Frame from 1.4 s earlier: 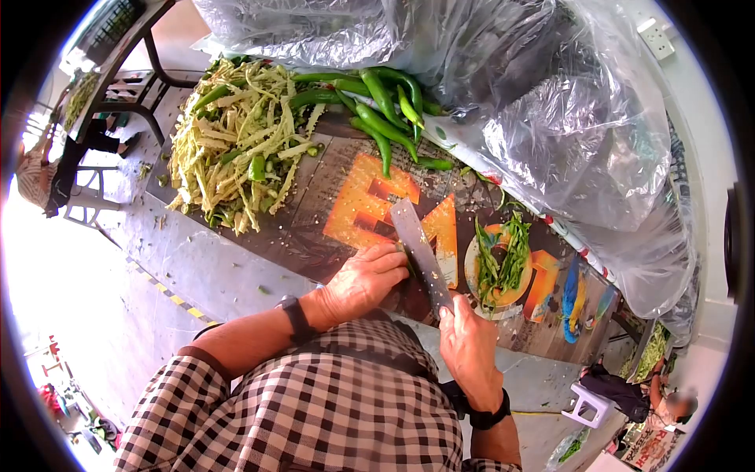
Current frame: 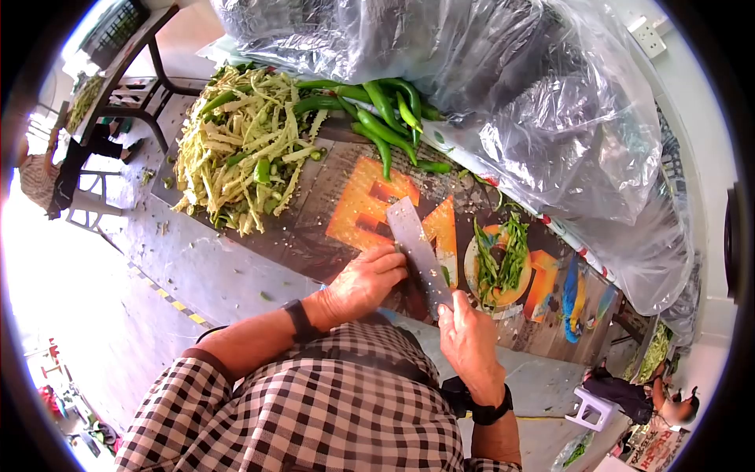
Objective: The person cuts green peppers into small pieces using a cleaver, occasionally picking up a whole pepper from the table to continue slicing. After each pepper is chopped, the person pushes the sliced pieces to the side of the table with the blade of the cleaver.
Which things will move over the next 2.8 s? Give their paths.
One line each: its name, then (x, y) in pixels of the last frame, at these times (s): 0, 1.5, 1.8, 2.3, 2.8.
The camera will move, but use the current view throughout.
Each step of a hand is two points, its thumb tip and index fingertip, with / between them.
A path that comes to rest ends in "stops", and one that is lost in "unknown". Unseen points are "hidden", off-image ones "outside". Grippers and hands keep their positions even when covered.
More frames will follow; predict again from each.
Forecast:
steel cleaver: (420, 255) (415, 254) (403, 240) (430, 241) (423, 254)
left hand: (390, 280)/(406, 273) (381, 284)/(399, 273) (381, 281)/(400, 271) (378, 283)/(397, 269) (375, 273)/(390, 267)
right hand: (441, 309)/(448, 301) (436, 308)/(441, 299) (425, 299)/(432, 294) (442, 296)/(449, 288) (441, 307)/(445, 297)

